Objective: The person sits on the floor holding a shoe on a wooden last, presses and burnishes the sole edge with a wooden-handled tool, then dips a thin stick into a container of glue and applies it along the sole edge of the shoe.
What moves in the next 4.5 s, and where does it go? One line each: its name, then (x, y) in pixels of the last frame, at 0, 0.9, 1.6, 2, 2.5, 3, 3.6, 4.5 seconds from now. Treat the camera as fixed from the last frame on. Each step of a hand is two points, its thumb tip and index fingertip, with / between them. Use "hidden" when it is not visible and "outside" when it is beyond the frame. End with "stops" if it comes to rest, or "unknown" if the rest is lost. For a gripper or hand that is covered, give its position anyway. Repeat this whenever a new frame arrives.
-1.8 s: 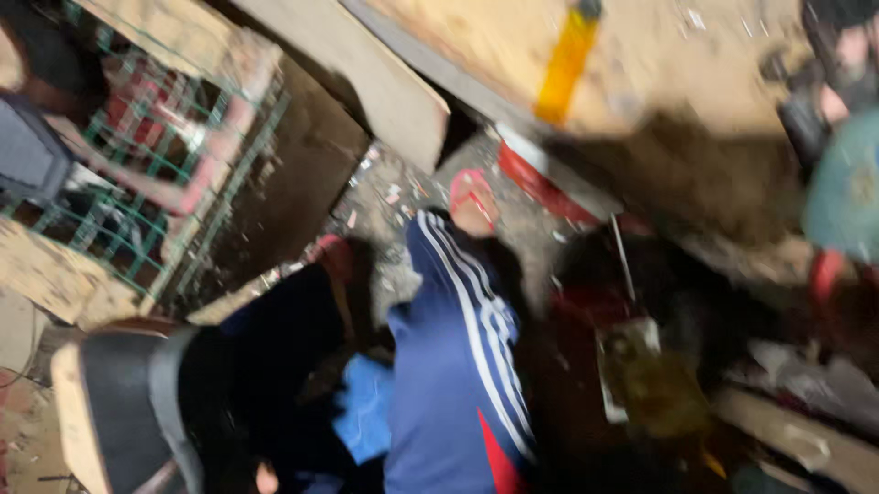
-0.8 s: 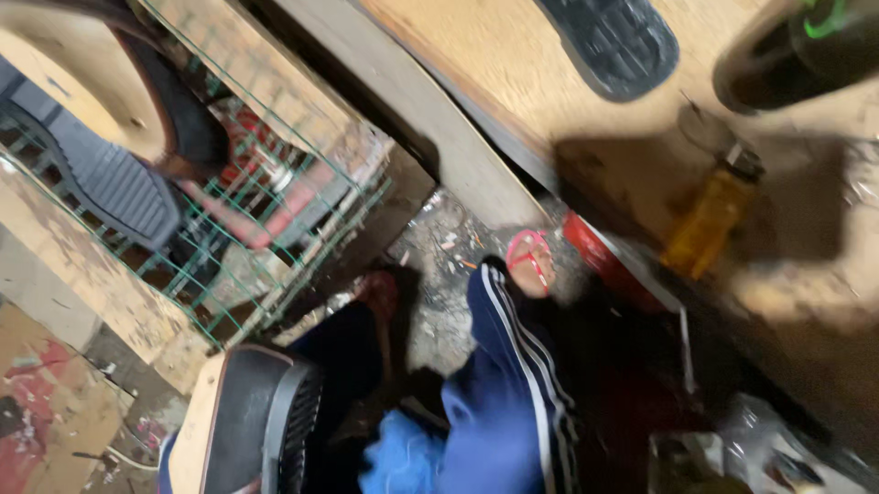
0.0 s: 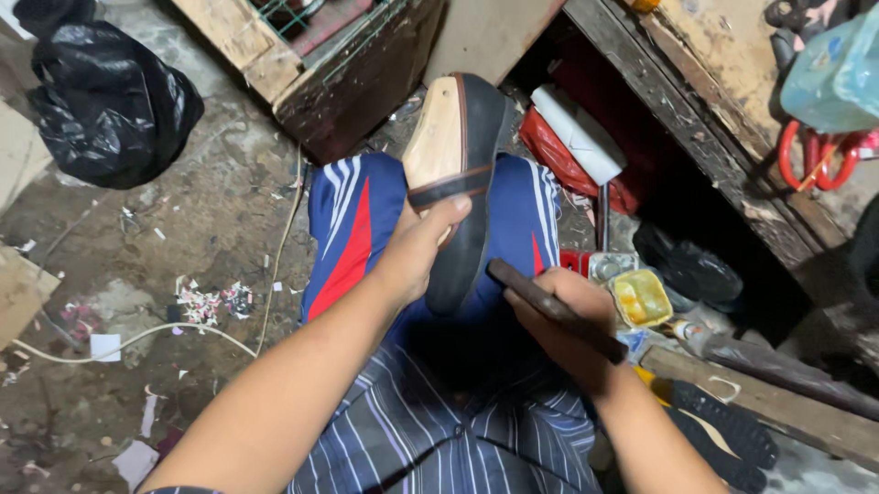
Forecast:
black loafer on a wooden last: (460, 178) (470, 175) (468, 168) (458, 148) (400, 156) (334, 143) (333, 177) (332, 171)
wooden-handled cobbler's hammer: (556, 310) (574, 291) (561, 300) (556, 292) (555, 300) (530, 300) (488, 298) (477, 288)
left hand: (464, 205)/(467, 180) (471, 196)/(483, 177) (469, 202)/(481, 173) (467, 199)/(473, 161) (396, 186)/(419, 167) (339, 162)/(381, 156) (352, 203)/(361, 175) (344, 192)/(363, 181)
right hand: (518, 298)/(535, 300) (520, 289)/(542, 292) (506, 293)/(520, 296) (496, 283)/(530, 284) (543, 306)/(565, 287) (525, 325)/(543, 297) (429, 301)/(466, 297) (417, 288)/(448, 288)

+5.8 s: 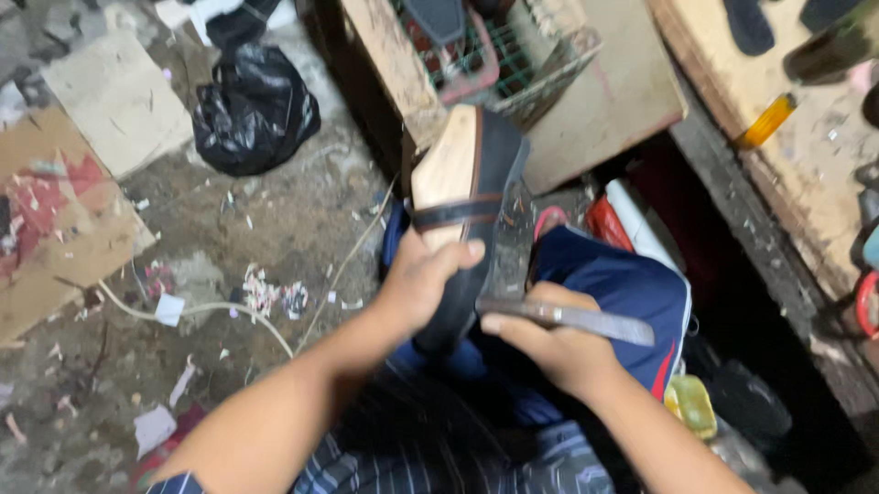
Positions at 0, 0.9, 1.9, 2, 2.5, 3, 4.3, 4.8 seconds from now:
black loafer on a wooden last: (464, 213) (462, 239) (523, 383) (521, 385) (509, 368) (640, 339) (565, 327) (572, 335)
wooden-handled cobbler's hammer: (566, 317) (588, 397) (635, 402) (635, 402) (576, 423) (632, 463) (641, 398) (611, 449)
left hand: (471, 243)/(482, 218) (451, 312)/(477, 234) (481, 294)/(480, 227) (480, 295)/(478, 228) (480, 274)/(475, 197) (510, 310)/(509, 247) (480, 333)/(491, 306) (498, 316)/(510, 302)
right hand: (490, 320)/(511, 320) (574, 417)/(597, 388) (555, 470)/(557, 358) (554, 471)/(556, 358) (591, 421)/(586, 378) (731, 341)/(734, 276) (594, 399)/(616, 360) (765, 385)/(763, 383)

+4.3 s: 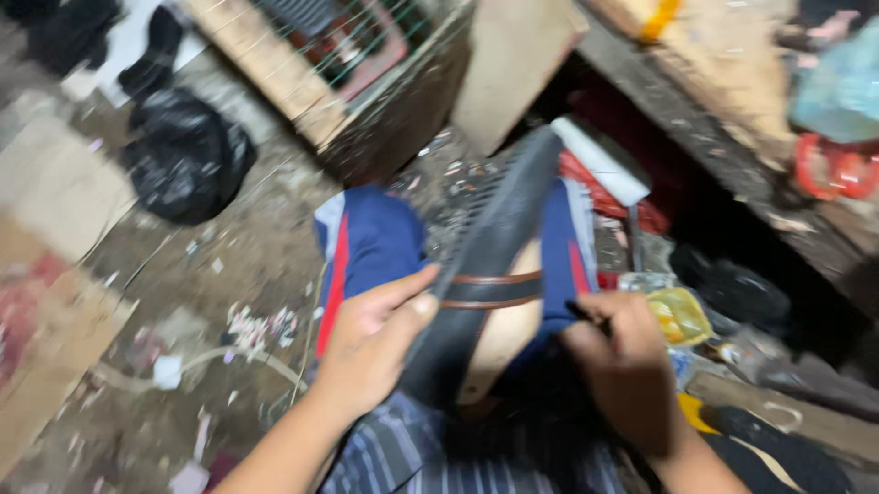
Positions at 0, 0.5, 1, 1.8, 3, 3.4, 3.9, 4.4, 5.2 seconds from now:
black loafer on a wooden last: (492, 274) (484, 280) (466, 292) (488, 305) stops
wooden-handled cobbler's hammer: (593, 322) (593, 380) hidden hidden hidden hidden hidden hidden hidden
thin bamboo stick: (843, 173) (843, 173) (856, 183) (453, 194) (605, 281) (617, 272) (619, 292) (616, 274) (578, 247)
left hand: (426, 305)/(437, 275) (446, 283)/(462, 266) (435, 287)/(455, 279) (484, 233)/(498, 241) (544, 294)/(571, 300) (562, 318)/(567, 324) (565, 325)/(565, 334) (559, 306)/(579, 324) (568, 253)/(580, 243)
right hand: (560, 336)/(572, 292) (730, 274)/(730, 273) (823, 202)/(821, 216) (509, 298)/(513, 313) (642, 258)/(632, 244) (664, 231)/(642, 227) (697, 211)/(680, 221) (638, 250)/(620, 247) (559, 304)/(549, 302)

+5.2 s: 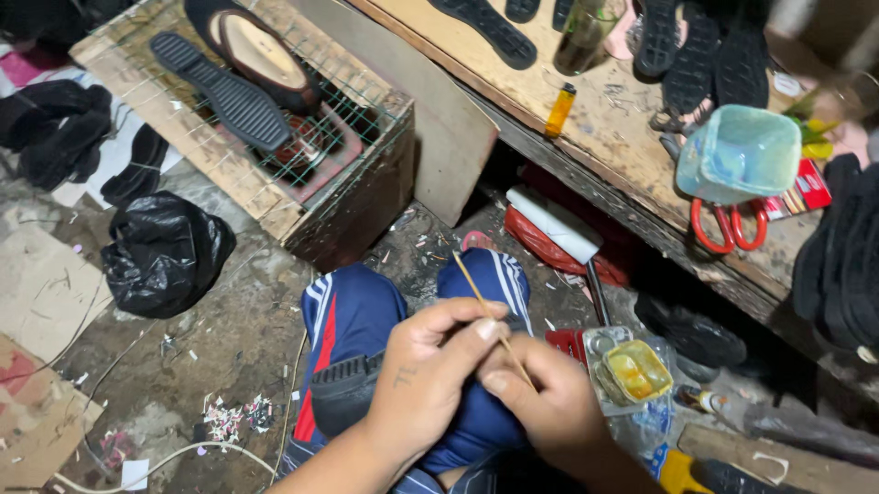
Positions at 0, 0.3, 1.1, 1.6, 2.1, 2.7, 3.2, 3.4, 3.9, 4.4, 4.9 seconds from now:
thin bamboo stick: (494, 322) (491, 340) (505, 336) (877, 297) outside (778, 205) (740, 204) (731, 204) (740, 201) (870, 208) (621, 270)
light blue plastic glue container: (739, 154) (739, 154) (739, 154) (739, 154) (739, 154) (700, 181) (693, 187) (691, 190) (693, 198) (689, 168) (669, 136)
left hand: (490, 328)/(503, 316) (463, 300)/(475, 287) (435, 295)/(442, 295) (425, 345)/(429, 351) (660, 232)/(663, 125) (671, 227)/(698, 133) (669, 225)/(693, 133) (669, 227)/(691, 134) (670, 234)/(697, 141) (680, 217)/(676, 103) (398, 238)/(387, 257)
right hand: (503, 372)/(495, 370) (509, 398)/(498, 376) (567, 383)/(552, 360) (725, 284)/(722, 282) (806, 171)/(802, 162) (700, 203)/(706, 191) (681, 204)/(687, 190) (679, 204)/(684, 190) (684, 203)/(685, 189) (803, 195)/(784, 188) (604, 275)/(585, 275)

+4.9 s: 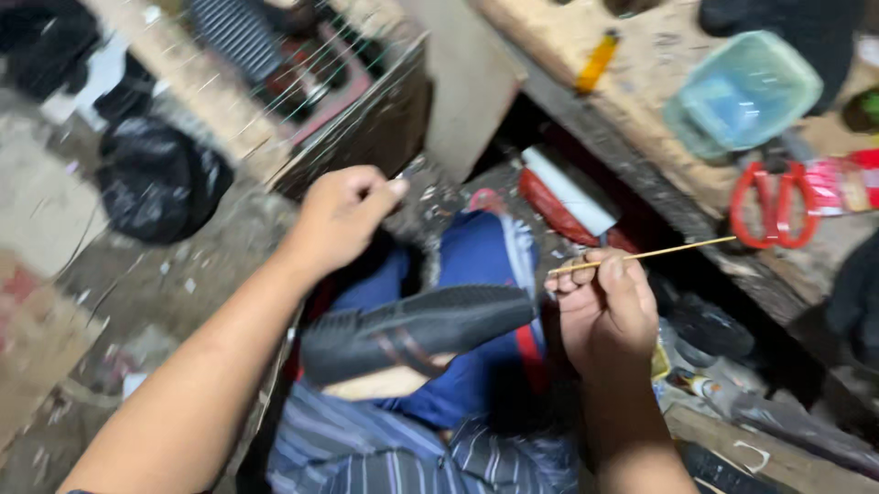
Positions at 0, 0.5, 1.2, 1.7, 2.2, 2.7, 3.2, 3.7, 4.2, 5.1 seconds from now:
black loafer on a wooden last: (409, 340) (431, 333) (439, 343) (436, 342) (439, 342) (442, 341) (440, 339) (440, 338) (440, 339) (411, 343)
thin bamboo stick: (641, 255) (611, 197) (522, 302) (492, 316) (488, 329) (480, 380) (492, 367) (492, 368) (487, 384) outside
left hand: (397, 193)/(385, 213) (344, 355)/(367, 332) (390, 375)/(395, 357) (386, 376)/(399, 360) (388, 377)/(396, 354) (393, 375)/(399, 357) (392, 378)/(403, 365) (392, 377)/(404, 365) (390, 378)/(402, 361) (371, 347)/(391, 320)
right hand: (621, 259)/(600, 256) (578, 194)/(562, 196) (446, 353)/(447, 335) (422, 371)/(428, 352) (417, 377)/(423, 363) (410, 386)/(413, 377) (423, 387)/(417, 376) (418, 388)/(415, 379) (421, 390)/(416, 382) (824, 101)/(826, 92)

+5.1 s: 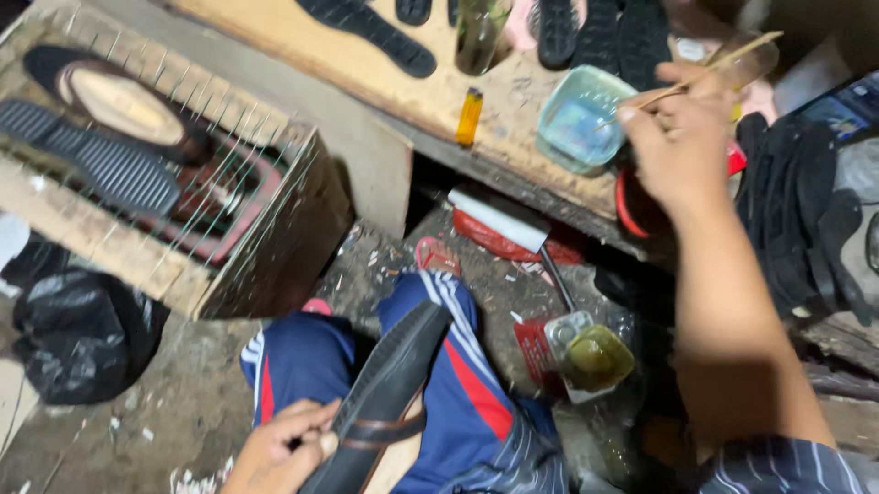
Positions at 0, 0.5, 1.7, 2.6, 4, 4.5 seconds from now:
black loafer on a wooden last: (378, 419) (392, 401) (392, 401) (392, 401) (399, 384) (399, 383)
thin bamboo stick: (694, 78) (627, 143) (641, 168) (543, 294) (436, 401) (403, 477)
light blue plastic glue container: (586, 119) (576, 139) (604, 146) (555, 170) hidden hidden
left hand: (336, 439)/(350, 403) (425, 320)/(406, 248) (586, 215)/(568, 123) (329, 369)/(340, 384) (333, 444)/(333, 415) (337, 447)/(332, 418)
right hand: (633, 115)/(633, 107) (602, 155)/(598, 147) (610, 174)/(608, 164) (515, 318)/(509, 308) (373, 443)/(374, 427) (357, 470)/(352, 469)

